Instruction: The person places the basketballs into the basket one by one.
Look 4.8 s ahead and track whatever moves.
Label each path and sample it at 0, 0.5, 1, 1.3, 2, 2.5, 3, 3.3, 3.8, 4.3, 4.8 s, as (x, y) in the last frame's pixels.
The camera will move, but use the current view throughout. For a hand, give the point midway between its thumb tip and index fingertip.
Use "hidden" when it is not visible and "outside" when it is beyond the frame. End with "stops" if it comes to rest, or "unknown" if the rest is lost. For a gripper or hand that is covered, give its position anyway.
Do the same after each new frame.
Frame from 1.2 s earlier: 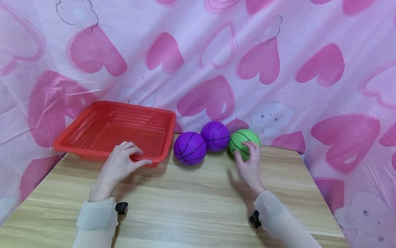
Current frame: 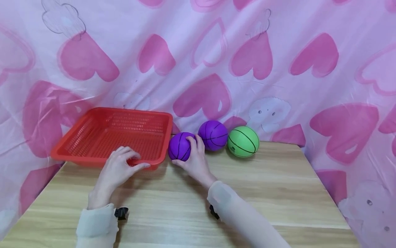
purple mini basketball: (184, 147) (183, 148) (183, 146) (181, 132) (140, 134) (137, 138) (109, 135) stops
right hand: (180, 150) (178, 150) (178, 148) (178, 135) (135, 143) (140, 138) (175, 143) (199, 139) (235, 131) (242, 130) (244, 135)

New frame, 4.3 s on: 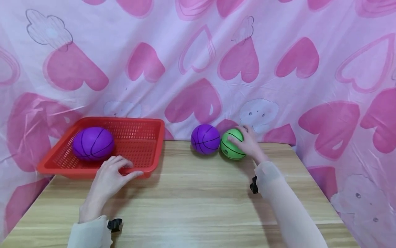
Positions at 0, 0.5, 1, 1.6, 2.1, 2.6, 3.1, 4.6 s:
green mini basketball: (235, 144) (237, 145) (244, 141) (216, 129) (169, 136) (143, 132) (136, 137) (119, 153)
right hand: (233, 132) (235, 137) (246, 133) (223, 120) (176, 124) (149, 120) (140, 124) (175, 130)

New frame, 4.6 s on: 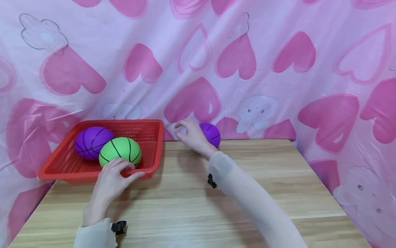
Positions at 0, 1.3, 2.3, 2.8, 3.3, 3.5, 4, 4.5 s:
purple mini basketball: (207, 137) (205, 138) (176, 125) (152, 119) (141, 127) (140, 128) (141, 131) (141, 133)
right hand: (175, 130) (209, 134) (180, 120) (156, 113) (139, 121) (141, 120) (145, 121) (151, 122)

